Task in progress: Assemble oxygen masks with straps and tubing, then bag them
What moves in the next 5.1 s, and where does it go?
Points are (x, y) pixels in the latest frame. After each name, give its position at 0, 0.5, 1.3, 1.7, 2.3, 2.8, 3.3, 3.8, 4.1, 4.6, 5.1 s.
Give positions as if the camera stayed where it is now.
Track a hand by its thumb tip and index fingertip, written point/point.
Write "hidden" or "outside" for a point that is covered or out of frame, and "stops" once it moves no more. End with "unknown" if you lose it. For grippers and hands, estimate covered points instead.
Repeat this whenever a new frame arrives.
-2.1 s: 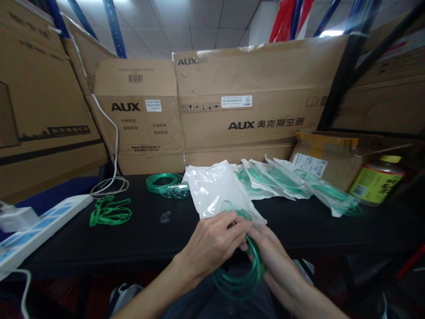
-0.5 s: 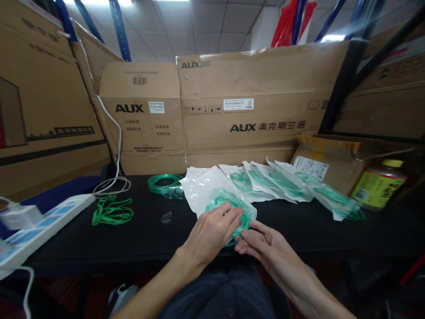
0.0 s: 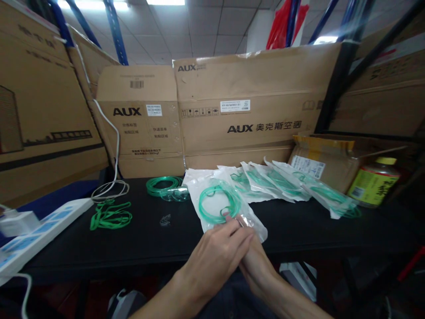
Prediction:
coiled green oxygen tubing: (218, 205) (222, 190) (251, 167) (280, 162) hidden hidden hidden hidden hidden hidden hidden
white and clear pouch: (222, 207) (226, 199) (256, 172) (286, 166) (288, 176) (257, 172) (254, 173) (246, 173) (235, 173) (238, 166) (269, 171)
pouch with green mask kit: (324, 193) (324, 193) (312, 181) (346, 152) (305, 154) (298, 179) (308, 181) (313, 183) (313, 183) (313, 182) (301, 175)
left hand: (254, 241)/(258, 234) (214, 197)/(219, 200) (254, 170)/(255, 169) (280, 162)/(281, 164) (282, 160)/(283, 164) (252, 166)/(255, 166) (252, 168)/(257, 175) (249, 168)/(257, 184) (253, 171)/(255, 184) (248, 170)/(250, 175) (270, 173)/(267, 179)
right hand: (232, 222)/(217, 223) (233, 200)/(231, 203) (334, 197)/(332, 199) (372, 169)/(369, 171) (326, 170)/(323, 167) (298, 184)/(294, 174) (291, 183)/(284, 181) (267, 188)/(262, 189) (258, 185)/(252, 187) (321, 193)/(321, 183) (304, 182)/(306, 180)

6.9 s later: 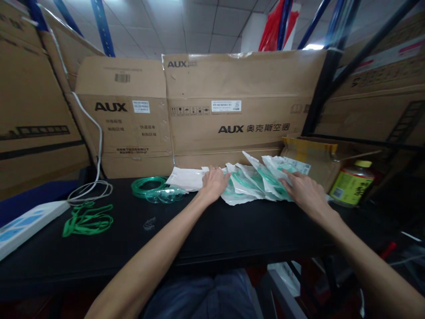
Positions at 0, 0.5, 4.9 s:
pouch with green mask kit: (292, 177) (300, 183) (290, 192)
pouch with green mask kit: (280, 180) (283, 188) (283, 188)
left hand: (230, 174)/(220, 173) (219, 177)/(216, 173) (203, 193)/(203, 186)
right hand: (281, 179)/(282, 172) (309, 201)/(308, 186) unknown

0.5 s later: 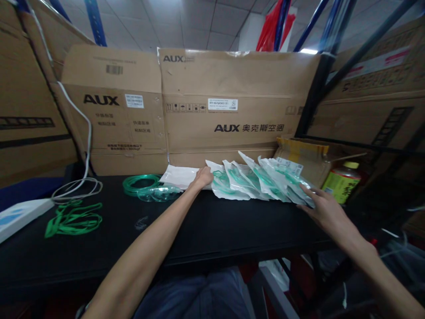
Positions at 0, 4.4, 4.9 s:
pouch with green mask kit: (292, 183) (283, 191) (283, 191)
left hand: (214, 176)/(211, 172) (197, 192)/(197, 185) (190, 180)/(187, 172)

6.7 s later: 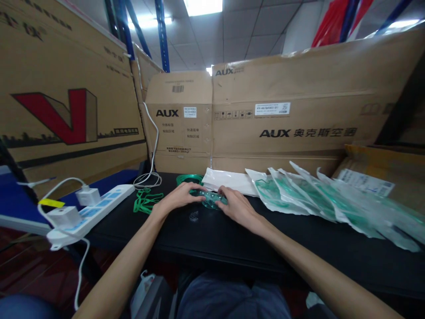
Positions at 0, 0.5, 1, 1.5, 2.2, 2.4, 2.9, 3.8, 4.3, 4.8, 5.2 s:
clear green oxygen mask: (214, 199) (225, 196) (224, 218) (224, 220) (225, 221) (226, 219) (230, 219) (229, 225) stops
left hand: (206, 199)/(208, 191) (201, 197)/(203, 191) (199, 220)/(199, 214) (198, 229)/(201, 222) (208, 227)/(209, 225) (210, 224)/(210, 225) (210, 223)/(217, 221) (217, 225)/(217, 226) (217, 228)/(219, 219) (215, 226)/(219, 219) (214, 220)/(210, 217)
right hand: (218, 202)/(217, 195) (226, 197)/(225, 193) (225, 221)/(220, 211) (225, 223)/(219, 213) (225, 223)/(220, 214) (226, 221)/(221, 212) (232, 220)/(227, 210) (226, 228)/(224, 224) (226, 227)/(222, 223) (225, 229)/(221, 221) (226, 231)/(222, 220)

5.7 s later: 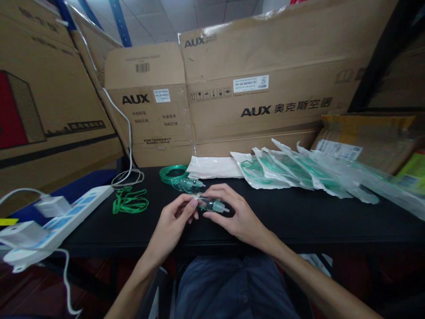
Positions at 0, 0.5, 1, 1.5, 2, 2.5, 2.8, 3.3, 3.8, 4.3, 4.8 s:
clear green oxygen mask: (210, 206) (208, 200) (206, 210) (206, 224) (206, 222) (206, 222) (204, 224) (204, 226) (206, 223) (210, 210) (209, 212)
small metal nose clip: (197, 200) (198, 200) (198, 205) (195, 216) (199, 213) (199, 214) (197, 215) (198, 217) (202, 216) (200, 205) (198, 210)
left hand: (198, 201)/(199, 210) (196, 204)/(197, 210) (191, 210)/(195, 215) (188, 223)/(189, 218) (192, 217)/(193, 223) (193, 215)/(193, 225) (191, 218)/(191, 226) (193, 222)/(191, 233) (197, 219)/(191, 234) (200, 207)/(200, 217) (195, 205)/(200, 215)
right hand: (206, 217)/(203, 198) (206, 208)/(209, 193) (207, 206)/(203, 199) (203, 212)/(197, 224) (204, 212)/(197, 219) (204, 213)/(195, 215) (202, 216)/(194, 226) (203, 218)/(200, 233) (207, 211)/(206, 225) (196, 220)/(199, 198) (197, 221)/(195, 206)

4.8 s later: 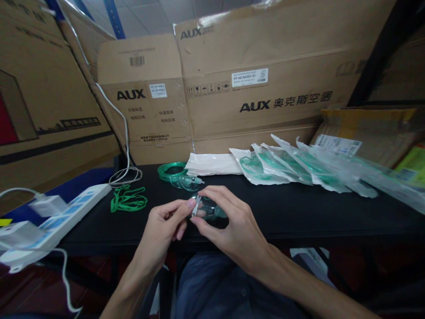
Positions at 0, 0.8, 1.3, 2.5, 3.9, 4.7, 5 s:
clear green oxygen mask: (207, 209) (207, 204) (208, 204) (193, 213) (195, 211) (207, 210) (206, 210)
left hand: (193, 202)/(198, 212) (197, 207)/(200, 213) (185, 200)/(185, 196) (188, 209)/(186, 213) (197, 209)/(201, 209) (130, 188)/(127, 189) (145, 192)/(141, 191)
right hand: (195, 218)/(193, 203) (200, 215)/(195, 200) (200, 219)/(195, 199) (204, 213)/(198, 216) (206, 208)/(205, 216) (211, 196)/(211, 207) (211, 197)/(210, 208)

